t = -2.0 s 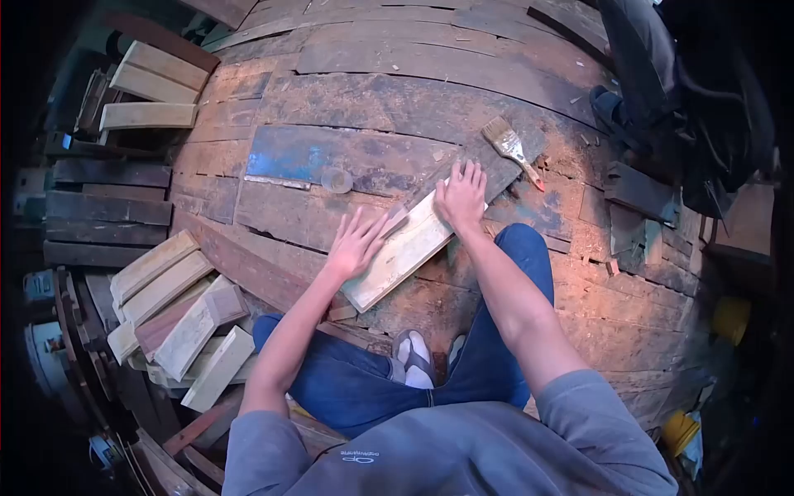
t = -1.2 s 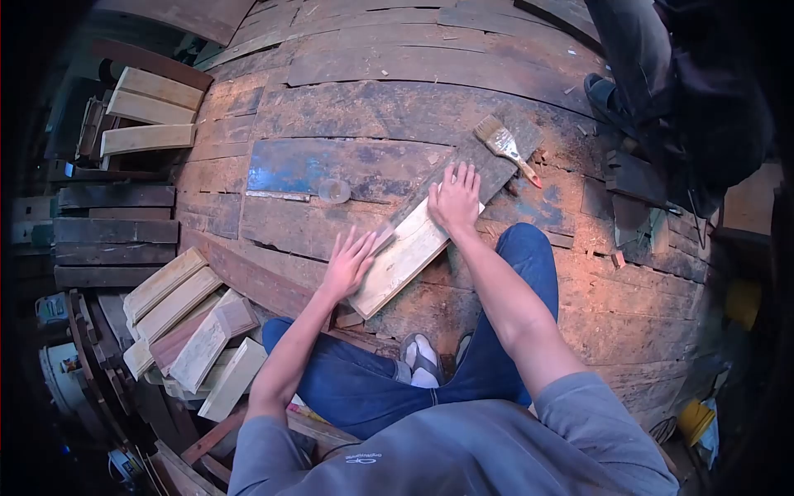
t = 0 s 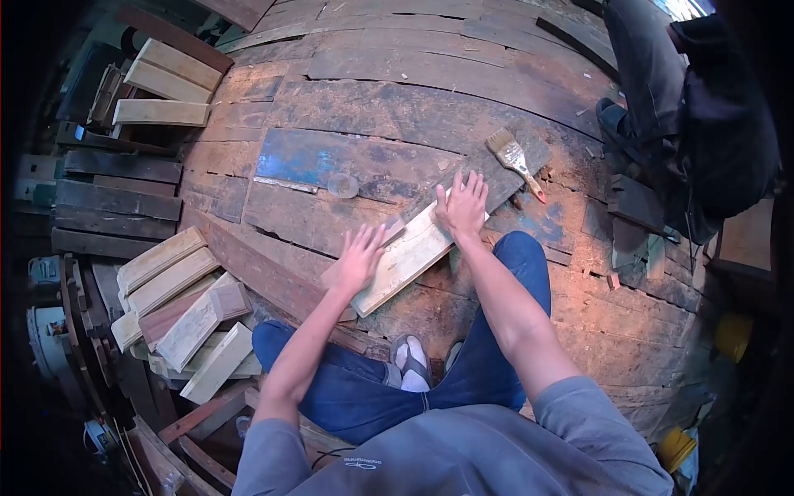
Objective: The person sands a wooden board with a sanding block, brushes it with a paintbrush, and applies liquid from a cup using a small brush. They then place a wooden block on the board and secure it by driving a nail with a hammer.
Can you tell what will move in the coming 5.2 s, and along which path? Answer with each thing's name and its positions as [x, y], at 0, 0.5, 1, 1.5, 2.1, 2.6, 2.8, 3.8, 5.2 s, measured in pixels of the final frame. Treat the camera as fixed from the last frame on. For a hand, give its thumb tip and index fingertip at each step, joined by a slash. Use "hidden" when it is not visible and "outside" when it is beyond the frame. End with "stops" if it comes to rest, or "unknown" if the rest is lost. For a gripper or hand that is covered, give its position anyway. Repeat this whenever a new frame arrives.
wooden sanding block: [371, 248] [352, 260] [348, 265] [355, 258] [368, 249] [385, 236] [351, 264] [410, 246] [454, 229]
left hand: [382, 250]/[381, 225] [368, 263]/[369, 237] [362, 267]/[365, 244] [364, 267]/[368, 242] [376, 257]/[379, 230] [393, 243]/[395, 217] [360, 271]/[362, 246] [418, 250]/[358, 213] [430, 270]/[403, 218]
right hand: [439, 186]/[462, 172] [439, 188]/[462, 173] [439, 186]/[462, 171] [439, 186]/[462, 171] [439, 186]/[462, 170] [439, 186]/[461, 171] [440, 186]/[462, 172] [417, 274]/[418, 254] [448, 253]/[463, 233]

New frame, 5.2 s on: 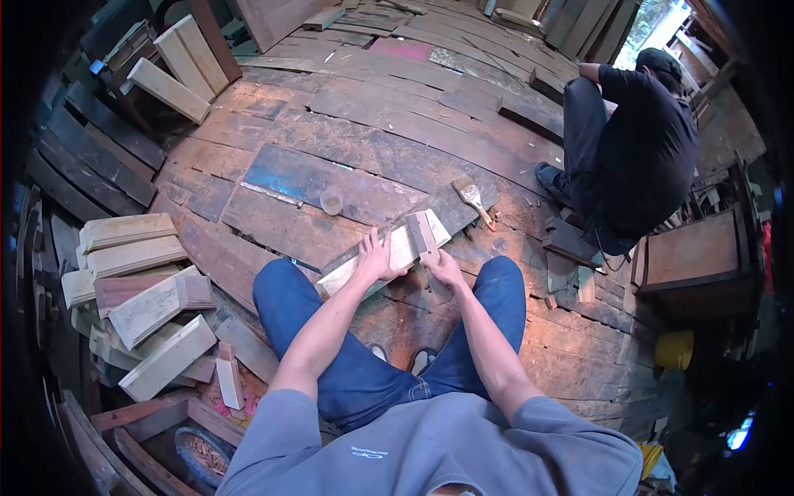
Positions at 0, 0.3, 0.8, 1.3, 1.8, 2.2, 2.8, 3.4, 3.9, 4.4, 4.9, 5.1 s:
wooden sanding block: [424, 244] [428, 251] [428, 239] [425, 256] [437, 231] [434, 224] [424, 254] [419, 246] [414, 273] [420, 250] [428, 238] [411, 261]
left hand: [404, 274]/[385, 230] [387, 286]/[375, 234] [386, 280]/[374, 233] [386, 250]/[365, 231] [377, 244]/[355, 232] stops
right hand: [419, 262]/[429, 250] [420, 267]/[442, 251] [429, 258]/[446, 240] [421, 270]/[430, 243] [427, 241]/[442, 221] [421, 240]/[439, 219] [413, 266]/[432, 244] [405, 263]/[421, 240] [403, 285]/[418, 265] [414, 263]/[426, 240] [422, 251]/[435, 230] [404, 273]/[418, 249]

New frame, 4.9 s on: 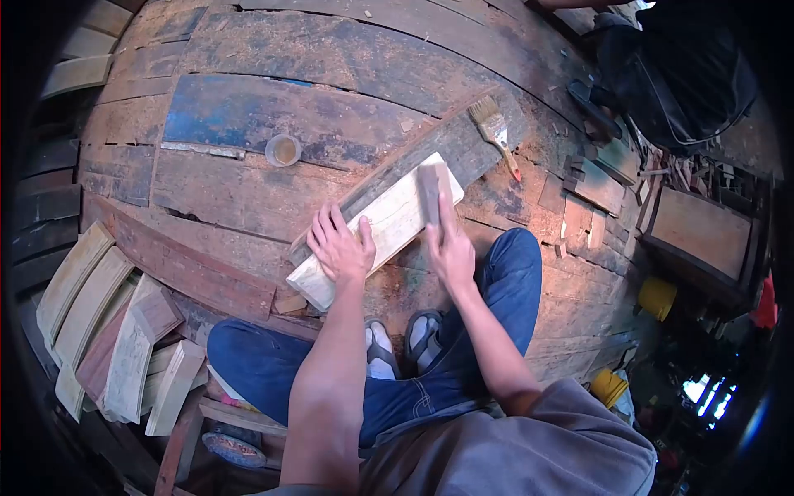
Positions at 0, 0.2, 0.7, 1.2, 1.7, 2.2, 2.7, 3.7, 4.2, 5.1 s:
wooden sanding block: [437, 208] [414, 248] [413, 240] [439, 196] [397, 262] [417, 221] [413, 220] [420, 201] [380, 258] [403, 229]
left hand: [362, 217]/[333, 202] [360, 218]/[332, 202] [358, 213]/[331, 196] [360, 219]/[332, 202] [360, 218]/[331, 202] [356, 218]/[333, 203] [305, 247]/[283, 242] stops
right hand: [428, 228]/[446, 195] [404, 264]/[424, 232] [410, 257]/[420, 225] [424, 217]/[447, 185] [394, 278]/[403, 244] [414, 243]/[423, 206] [402, 240]/[410, 204] [412, 232]/[412, 198] [378, 271]/[387, 239] [395, 250]/[408, 212]

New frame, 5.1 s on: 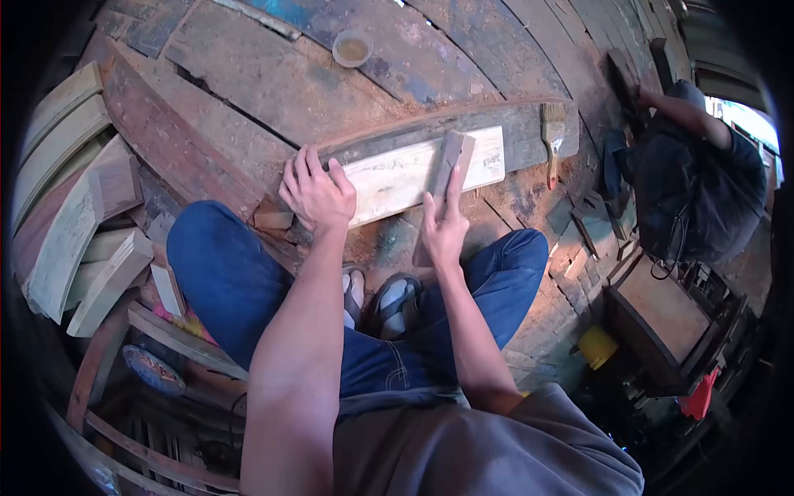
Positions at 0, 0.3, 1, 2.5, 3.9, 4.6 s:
wooden sanding block: [445, 184] [449, 179] [449, 184] [438, 221] [451, 200] [439, 194]
right hand: [427, 201]/[458, 169] [432, 194]/[464, 168] [427, 212]/[458, 182] [421, 233]/[454, 206] [435, 209]/[474, 187] [418, 211]/[450, 179]

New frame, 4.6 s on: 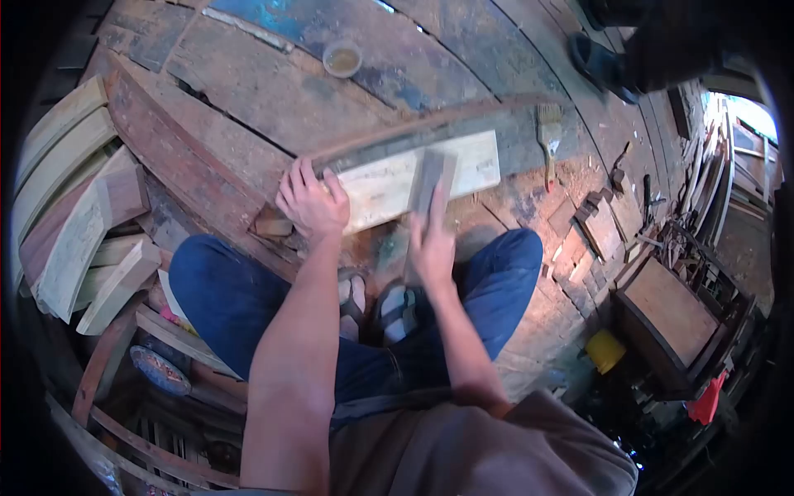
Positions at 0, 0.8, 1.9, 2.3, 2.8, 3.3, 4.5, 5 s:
wooden sanding block: [431, 200] [429, 191] [430, 198] [429, 217] hidden hidden [430, 207] [428, 203]
left hand: [327, 174]/[307, 158] [327, 174]/[309, 160] [327, 172]/[305, 164] [338, 154]/[300, 144] [329, 174]/[315, 180] [364, 229]/[347, 176] [398, 217]/[377, 174] [374, 148]/[348, 140]

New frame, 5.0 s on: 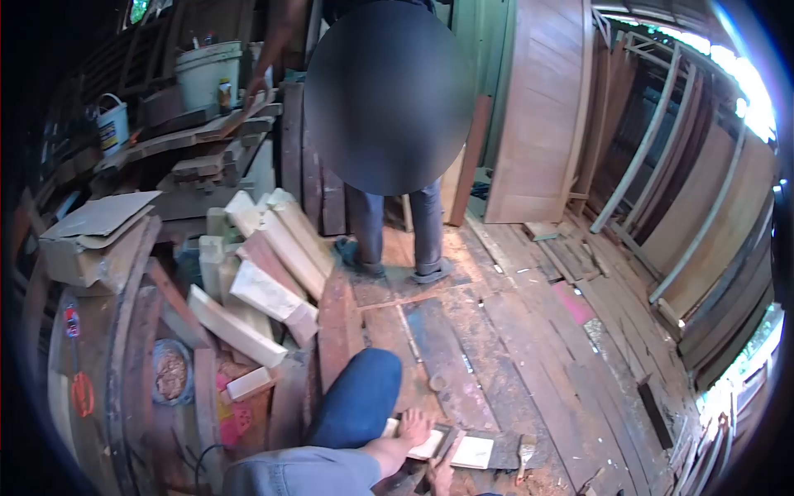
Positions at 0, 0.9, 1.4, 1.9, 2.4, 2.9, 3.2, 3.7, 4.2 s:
wooden sanding block: [444, 455] [451, 454] [442, 465] [448, 471] [460, 463] [456, 467] [480, 455] [473, 460] [465, 470]
right hand: [429, 461]/[460, 445] [436, 465]/[474, 462] [427, 474]/[445, 482] [433, 475]/[440, 490] [448, 464]/[451, 482] [451, 464]/[455, 481] [468, 455]/[467, 472] [460, 463]/[461, 480] [457, 470]/[460, 487]

